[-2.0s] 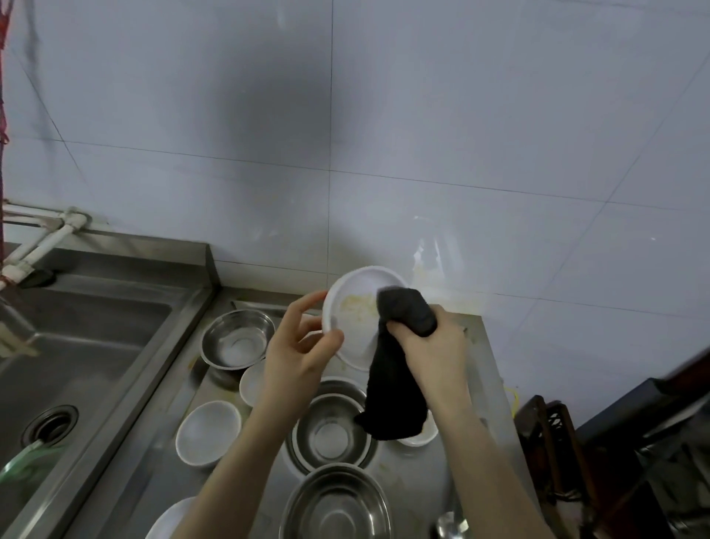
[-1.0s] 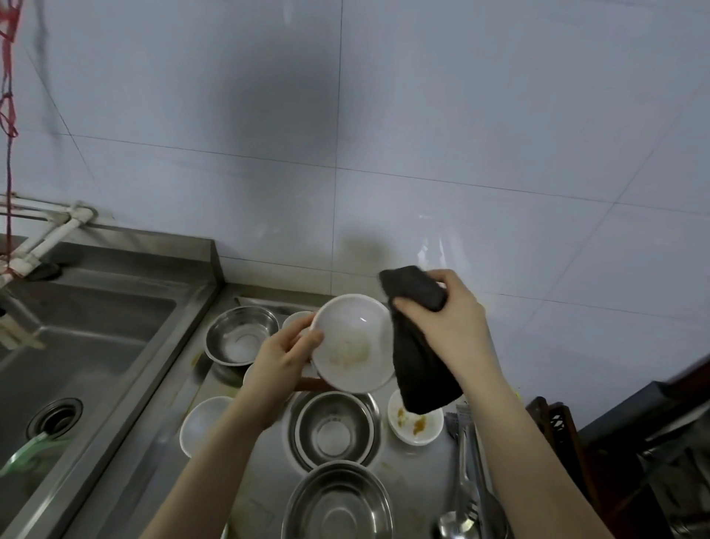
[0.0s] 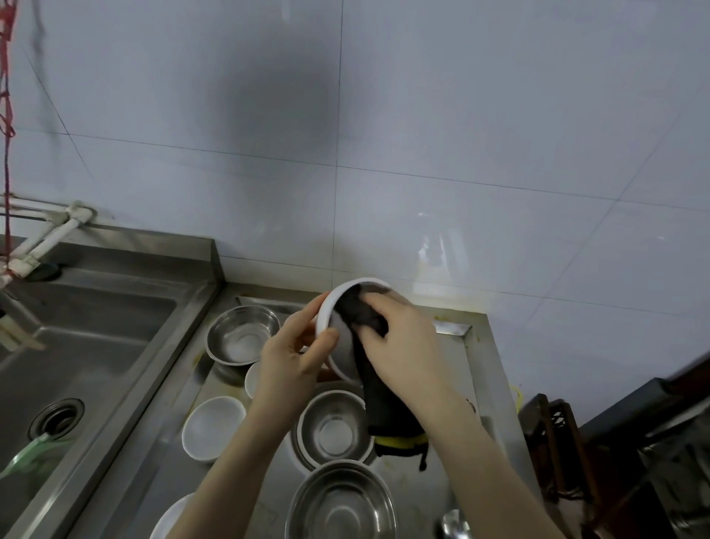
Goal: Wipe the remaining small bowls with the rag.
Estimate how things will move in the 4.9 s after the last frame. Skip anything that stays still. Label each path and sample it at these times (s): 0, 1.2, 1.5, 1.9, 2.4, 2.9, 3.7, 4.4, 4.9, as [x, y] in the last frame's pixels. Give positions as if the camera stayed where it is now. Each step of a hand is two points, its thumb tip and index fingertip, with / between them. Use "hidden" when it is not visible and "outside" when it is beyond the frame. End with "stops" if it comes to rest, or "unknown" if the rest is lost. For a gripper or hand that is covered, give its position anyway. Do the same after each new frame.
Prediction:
small white bowl: [357, 328] [357, 331] [352, 325] [364, 330] [372, 351] [370, 341] [362, 326] [373, 336] [375, 331]
black rag: [380, 372] [383, 368] [391, 394] [412, 366] [410, 367] [415, 373] [396, 381] [430, 364] [421, 367]
left hand: [334, 329]/[334, 296] [337, 338]/[336, 302] [326, 329]/[325, 296] [351, 330]/[337, 293] [366, 351]/[356, 302] [354, 319]/[351, 317] [364, 329]/[341, 282] [370, 366]/[371, 298] [383, 374]/[375, 292]
right hand: [360, 314]/[348, 297] [368, 310]/[358, 288] [359, 350]/[344, 331] [383, 312]/[408, 292] [412, 324]/[408, 299] [412, 354]/[422, 322] [418, 348]/[412, 320] [424, 300]/[410, 286] [422, 290]/[407, 280]

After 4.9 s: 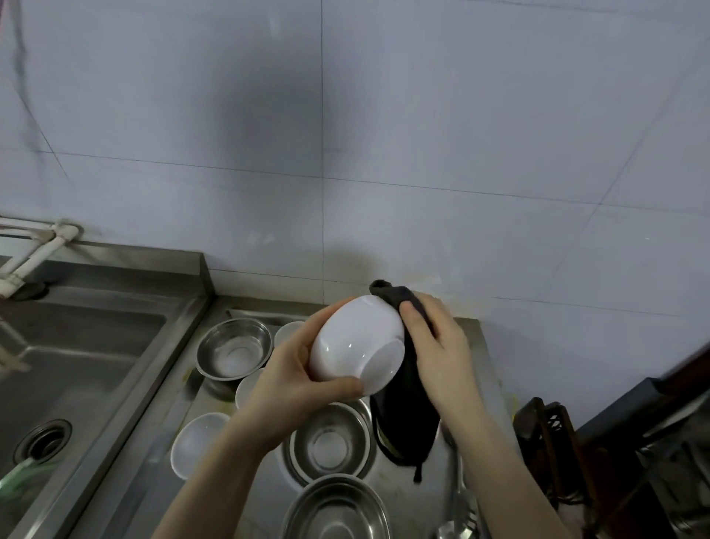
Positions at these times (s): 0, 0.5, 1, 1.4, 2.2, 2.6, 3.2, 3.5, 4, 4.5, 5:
small white bowl: [357, 345] [350, 342] [352, 346] [352, 353] [318, 313] [321, 315] [327, 322] [331, 314] [343, 352] [330, 325] [329, 336]
black rag: [405, 380] [393, 385] [396, 376] [381, 349] [348, 349] [349, 343] [363, 380] [358, 339] [380, 318] [366, 384] [359, 407]
left hand: [366, 388]/[357, 306] [351, 382]/[342, 304] [368, 384]/[345, 294] [317, 320]/[350, 296] [240, 283]/[292, 280] [280, 291]/[306, 278] [301, 319]/[306, 287] [304, 313]/[309, 280] [317, 356]/[333, 294] [312, 334]/[310, 281] [315, 343]/[309, 291]
right hand: [404, 302]/[388, 292] [404, 320]/[391, 303] [395, 306]/[381, 294] [360, 305]/[351, 293] [344, 374]/[337, 343] [345, 355]/[343, 326] [385, 327]/[380, 306] [354, 361]/[351, 331] [372, 309]/[355, 296] [364, 347]/[356, 325] [351, 348]/[342, 332]

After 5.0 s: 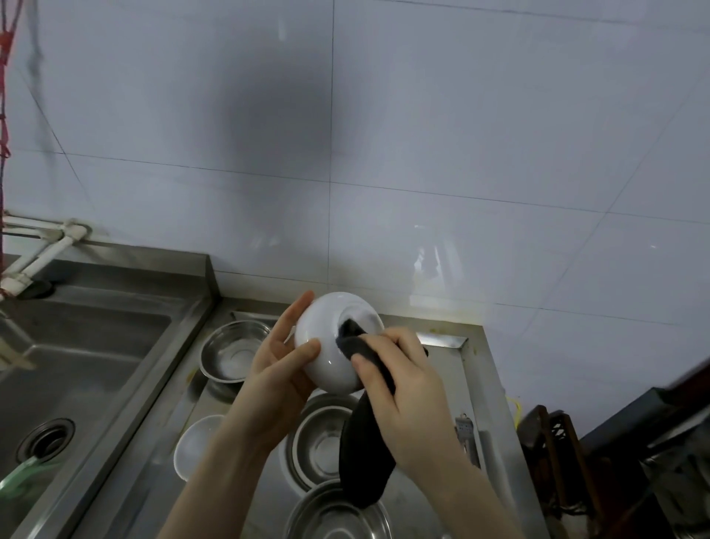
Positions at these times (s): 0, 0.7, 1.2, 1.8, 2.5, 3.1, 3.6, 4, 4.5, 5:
small white bowl: [337, 341] [341, 352] [341, 318] [348, 369] [342, 366] [345, 352] [339, 345] [359, 359] stops
black rag: [367, 413] [360, 342] [343, 331] [349, 314] [385, 338] [389, 401] [381, 359] [388, 397] [386, 375] [367, 397]
left hand: [323, 347]/[317, 296] [319, 331]/[337, 301] [356, 384]/[331, 281] [311, 326]/[336, 295] [330, 381]/[331, 312] [329, 354]/[320, 309] [316, 324]/[325, 323] [332, 364]/[334, 351] [336, 366]/[333, 355] [347, 377]/[347, 361]
right hand: [361, 354]/[350, 337] [350, 348]/[342, 331] [335, 350]/[327, 333] [341, 330]/[333, 320] [379, 326]/[367, 315] [411, 352]/[399, 338] [371, 368]/[370, 327] [390, 347]/[394, 318] [380, 329]/[388, 322] [356, 371]/[355, 362]

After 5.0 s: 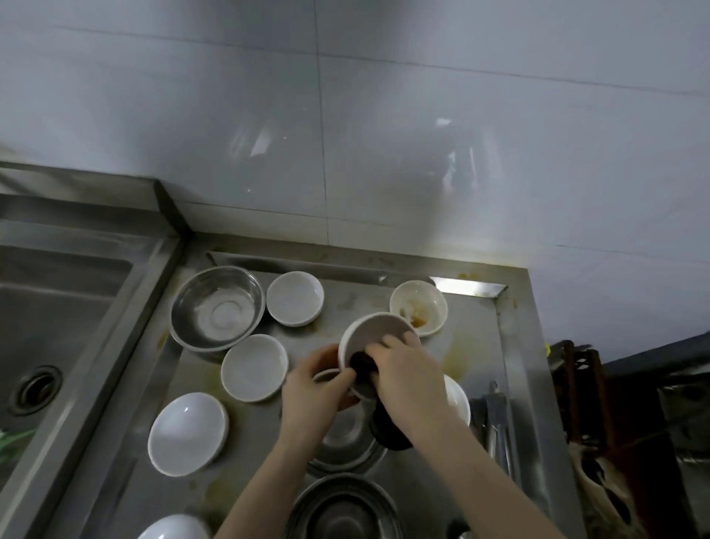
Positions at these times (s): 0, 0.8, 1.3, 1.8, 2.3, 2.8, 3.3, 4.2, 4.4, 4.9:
small white bowl: [375, 347] [351, 314] [346, 310] stops
small white bowl: [418, 308] [418, 308] [418, 308] [433, 298] [461, 337] [448, 518] outside outside outside outside
black rag: [379, 402] [447, 356] [472, 342] [493, 336] [528, 446] [427, 507] [418, 506] [441, 504] [429, 517] [467, 506]
left hand: [352, 374]/[352, 350] [346, 333]/[333, 334] [399, 329]/[398, 334] [416, 327]/[405, 322] [425, 353]/[400, 325] [391, 444]/[375, 411] [355, 449]/[344, 413] [354, 499]/[386, 440] [382, 506]/[335, 373] [360, 512]/[405, 458]
right hand: [365, 366]/[363, 349] [450, 350]/[457, 329] [483, 342]/[493, 320] [521, 338]/[517, 326] [526, 339]/[523, 321] [430, 403]/[476, 366] [437, 404]/[461, 390] [393, 435]/[393, 385] [474, 389]/[505, 369] [443, 409]/[463, 363]

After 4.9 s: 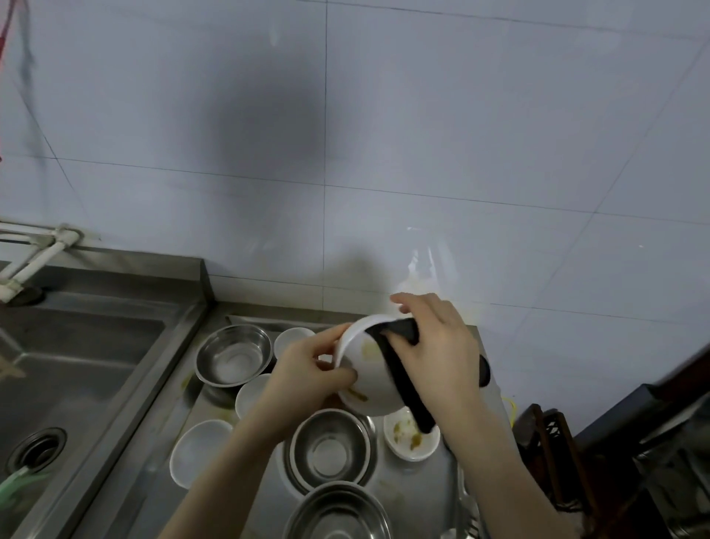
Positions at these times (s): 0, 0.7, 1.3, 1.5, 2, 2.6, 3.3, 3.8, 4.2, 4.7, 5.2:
small white bowl: [374, 367] [373, 359] [370, 371] [367, 373] [357, 393] [368, 339] [362, 389] [365, 349] [358, 336] [358, 366] [351, 383]
black rag: [405, 372] [398, 402] [405, 378] [408, 389] [400, 401] [400, 384] [397, 362] [406, 377] [399, 381] [393, 351] [378, 348]
left hand: [353, 375]/[371, 326] [347, 373]/[367, 331] [346, 386]/[361, 355] [338, 380]/[359, 345] [338, 377]/[365, 342] [342, 365]/[334, 321] [345, 375]/[356, 340] [353, 359]/[345, 321] [341, 349]/[334, 309] [344, 356]/[344, 321] [336, 343]/[341, 313]
right hand: [391, 327]/[395, 297] [399, 339]/[412, 334] [383, 337]/[398, 323] [387, 350]/[402, 333] [375, 363]/[388, 349] [394, 332]/[411, 332] [377, 349]/[378, 329] [390, 329]/[407, 321] [383, 330]/[400, 320] [369, 326]/[385, 315] [354, 333]/[360, 322]

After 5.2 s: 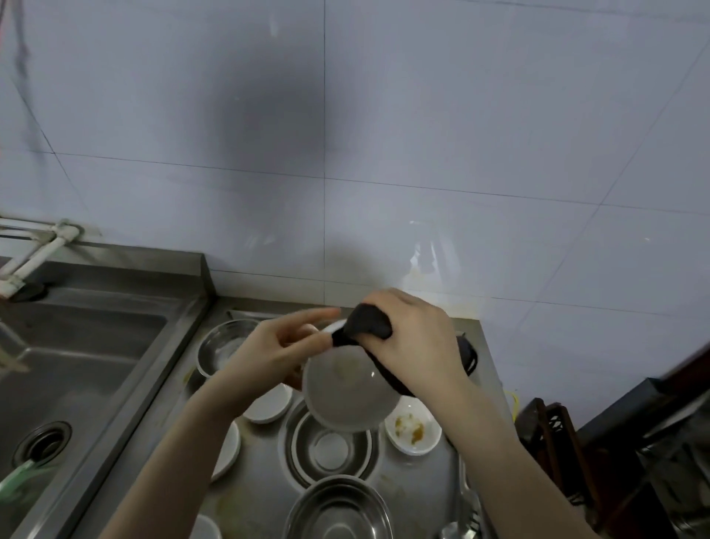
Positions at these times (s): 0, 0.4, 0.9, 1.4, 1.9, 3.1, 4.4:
small white bowl: [351, 378] [354, 352] [355, 330] [358, 328] [347, 344] [355, 332] [362, 333]
black rag: [377, 342] [397, 359] [397, 373] [392, 379] [395, 357] [371, 401] [403, 411]
left hand: [335, 338]/[340, 308] [332, 356]/[342, 308] [329, 356]/[325, 315] [336, 363]/[316, 310] [312, 335]/[314, 299] [332, 346]/[328, 312] [337, 344]/[333, 308]
right hand: [353, 328]/[358, 316] [373, 321]/[386, 313] [382, 318]/[396, 313] [385, 317]/[399, 311] [381, 313]/[385, 299] [335, 347]/[332, 329] [355, 361]/[338, 344]

